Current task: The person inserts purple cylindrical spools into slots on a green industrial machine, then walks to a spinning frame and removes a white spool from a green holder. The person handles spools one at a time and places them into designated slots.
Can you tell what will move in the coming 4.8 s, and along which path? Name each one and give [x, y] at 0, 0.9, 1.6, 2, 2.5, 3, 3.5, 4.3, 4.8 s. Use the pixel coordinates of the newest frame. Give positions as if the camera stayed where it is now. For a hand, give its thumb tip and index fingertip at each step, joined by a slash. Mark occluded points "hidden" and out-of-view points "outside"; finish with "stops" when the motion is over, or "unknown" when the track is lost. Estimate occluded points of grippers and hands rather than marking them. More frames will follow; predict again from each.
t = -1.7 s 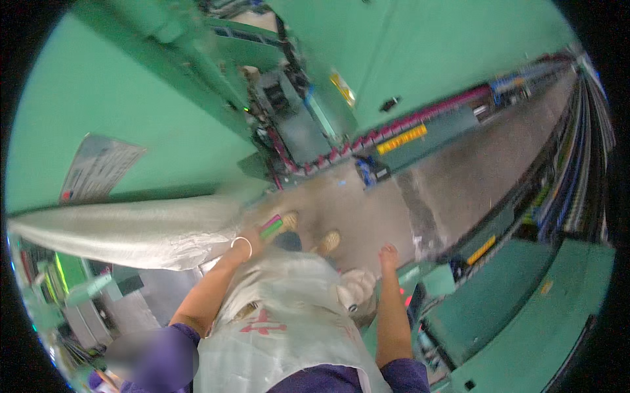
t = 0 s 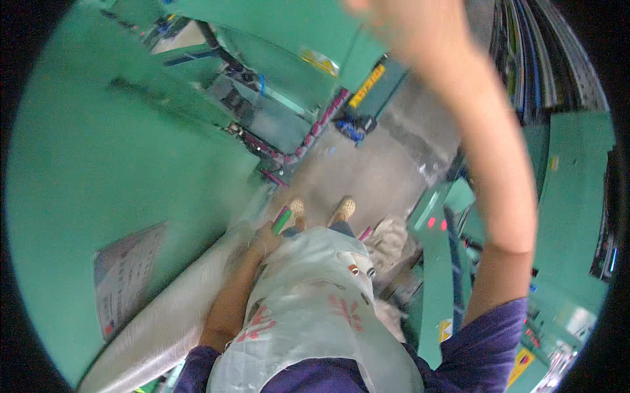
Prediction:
green spool: [282, 221] [280, 258] [288, 270] [286, 270] [287, 263] [290, 250] [309, 193] [285, 292] [292, 311]
purple spool: [279, 216] [277, 253] [277, 266] [275, 268] [277, 261] [272, 258] [310, 183] [334, 224] hidden
purple spool: [365, 235] [353, 255] [286, 209] [281, 206] [283, 207] [329, 232] [343, 223] [312, 260] hidden
purple spool: [273, 178] [273, 178] [273, 178] [274, 179] [273, 182] [321, 200] [332, 183] [305, 225] hidden
left hand: [281, 236]/[273, 227] [282, 261]/[276, 253] [283, 269]/[275, 265] [277, 265]/[275, 269] [281, 259]/[276, 259] [293, 251]/[283, 248] [315, 181]/[315, 193] [265, 290]/[273, 279] [300, 312]/[305, 304]
right hand: [366, 30]/[358, 4] [354, 252]/[355, 253] [285, 202]/[280, 197] [279, 199]/[277, 190] [281, 201]/[279, 195] [322, 221]/[322, 219] [331, 224]/[330, 220] [338, 241]/[320, 231] [316, 231]/[309, 226]

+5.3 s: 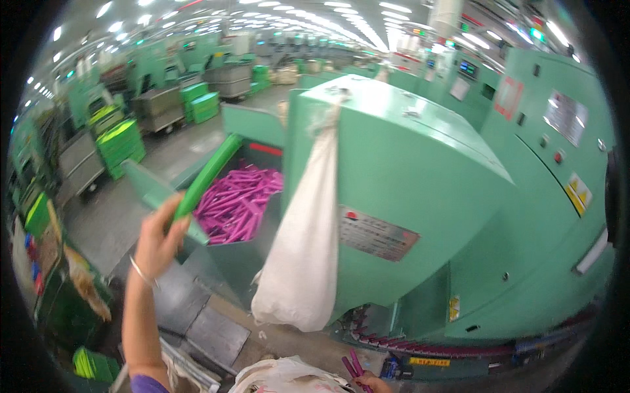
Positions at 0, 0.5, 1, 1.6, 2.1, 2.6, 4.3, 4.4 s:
green spool: [203, 183] [362, 88] [363, 89] hidden hidden hidden hidden hidden
purple spool: hidden hidden hidden outside outside [364, 377] [357, 372] [357, 372]
purple spool: hidden hidden hidden outside [381, 392] [367, 377] [361, 370] [361, 370]
purple spool: hidden hidden hidden outside [385, 391] [368, 376] [364, 370] [364, 370]
left hand: [187, 225]/[186, 203] [363, 98]/[340, 82] [386, 91]/[355, 74] [317, 352]/[336, 338] [366, 368]/[366, 375] [315, 376]/[318, 372] [361, 301]/[363, 293] [361, 301]/[363, 294]
right hand: [353, 383]/[353, 379] outside outside outside outside [365, 386]/[367, 382] [369, 294]/[376, 294] [368, 293]/[376, 294]

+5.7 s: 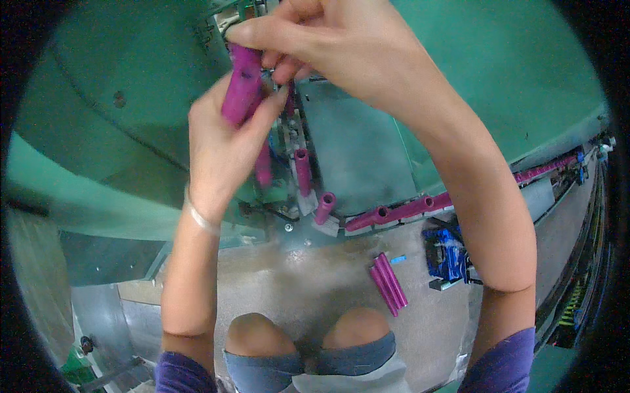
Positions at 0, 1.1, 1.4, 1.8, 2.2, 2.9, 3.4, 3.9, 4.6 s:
bunch of purple spools: [248, 108] [326, 271] [403, 298] [360, 299] [367, 288] [374, 279] stops
left hand: [281, 102]/[268, 93] [338, 272]/[328, 224] [396, 295]/[396, 277] [356, 287]/[350, 291] [367, 289]/[345, 294] [344, 320]/[328, 313] [254, 102]/[237, 84] [260, 72]/[258, 53] [273, 86]/[268, 63]
right hand: [265, 30]/[292, 50] [316, 243]/[320, 208] [401, 276]/[409, 247] [342, 314]/[357, 286] [382, 289]/[397, 275] [388, 292]/[396, 280] [392, 162]/[390, 128] [303, 53]/[302, 49] [286, 71]/[288, 61]

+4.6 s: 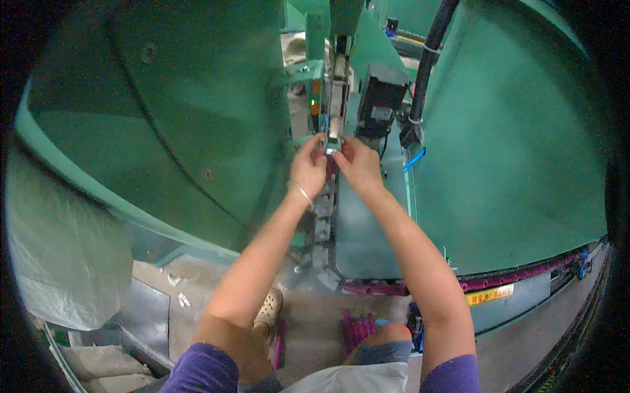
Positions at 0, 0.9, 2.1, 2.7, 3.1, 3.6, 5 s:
purple spool: [331, 165] [331, 165] [331, 165] hidden hidden hidden [317, 161]
left hand: [321, 159]/[322, 137] [315, 148]/[309, 134] [315, 152]/[308, 141] [329, 153]/[323, 140] [329, 150]/[322, 143] [317, 156]/[312, 151] [326, 171]/[317, 169]
right hand: [334, 152]/[339, 141] [347, 160]/[354, 148] [353, 154]/[354, 150] [412, 12]/[404, 4] unknown

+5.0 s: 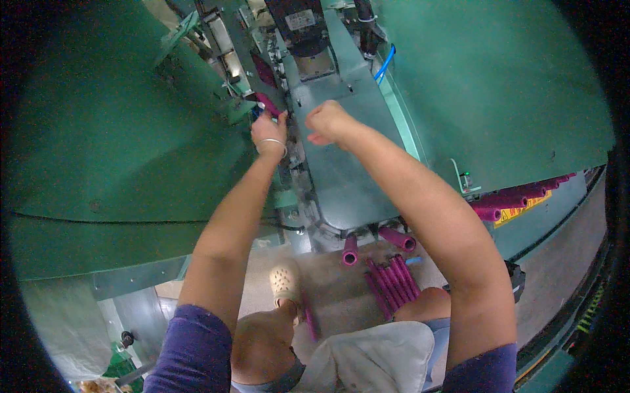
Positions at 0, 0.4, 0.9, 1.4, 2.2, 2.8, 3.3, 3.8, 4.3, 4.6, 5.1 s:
purple spool: [270, 108] [268, 121] [314, 125] [319, 122] [280, 87] [284, 96] [297, 138] [331, 141] [338, 127] [325, 112] [432, 154]
pair of purple spools: hidden hidden hidden hidden hidden [281, 125] [285, 143] [323, 149] [329, 140] [313, 117] [392, 181]
left hand: [285, 115]/[274, 117] [285, 140]/[275, 141] [277, 134]/[266, 127] [277, 111]/[262, 106] [261, 94]/[254, 93] [263, 93]/[258, 94] [262, 131]/[284, 131] [265, 100]/[259, 99] [266, 102]/[264, 92] [268, 101]/[262, 93] [267, 94]/[266, 93]
right hand: [305, 124]/[308, 126] [298, 143]/[301, 138] [296, 134]/[299, 133] [304, 122]/[308, 124] [274, 97]/[269, 86] [280, 108]/[271, 94] [277, 143]/[278, 139] [293, 143]/[301, 149] [300, 125]/[307, 126] [298, 123]/[304, 115] [415, 233]/[397, 211]

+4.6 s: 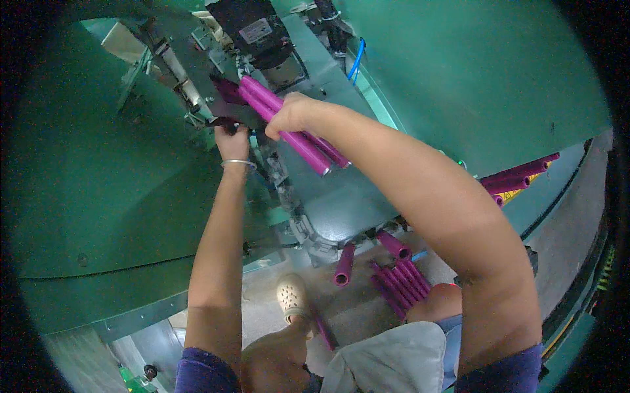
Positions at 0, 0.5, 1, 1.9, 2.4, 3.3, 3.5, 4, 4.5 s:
purple spool: [297, 123] [404, 160] [363, 292] [359, 296] stops
pair of purple spools: [285, 131] [361, 198] [355, 293] [352, 300] stops
purple spool: hidden hidden hidden hidden [233, 121] [240, 120] [244, 125] [269, 189] [294, 124]
left hand: [242, 120]/[234, 113] [239, 114]/[238, 113] [232, 109]/[227, 106] [246, 121]/[244, 122] [241, 115]/[238, 109] [242, 114]/[228, 111] [251, 123]/[236, 114] [293, 189]/[288, 182] [218, 116]/[222, 114]
right hand: [273, 139]/[279, 129] [402, 249]/[381, 225] [359, 305]/[365, 288] [315, 226]/[322, 220] [237, 100]/[230, 87] [239, 105]/[236, 89] [245, 109]/[240, 98] [249, 172]/[251, 164] [263, 105]/[263, 99]

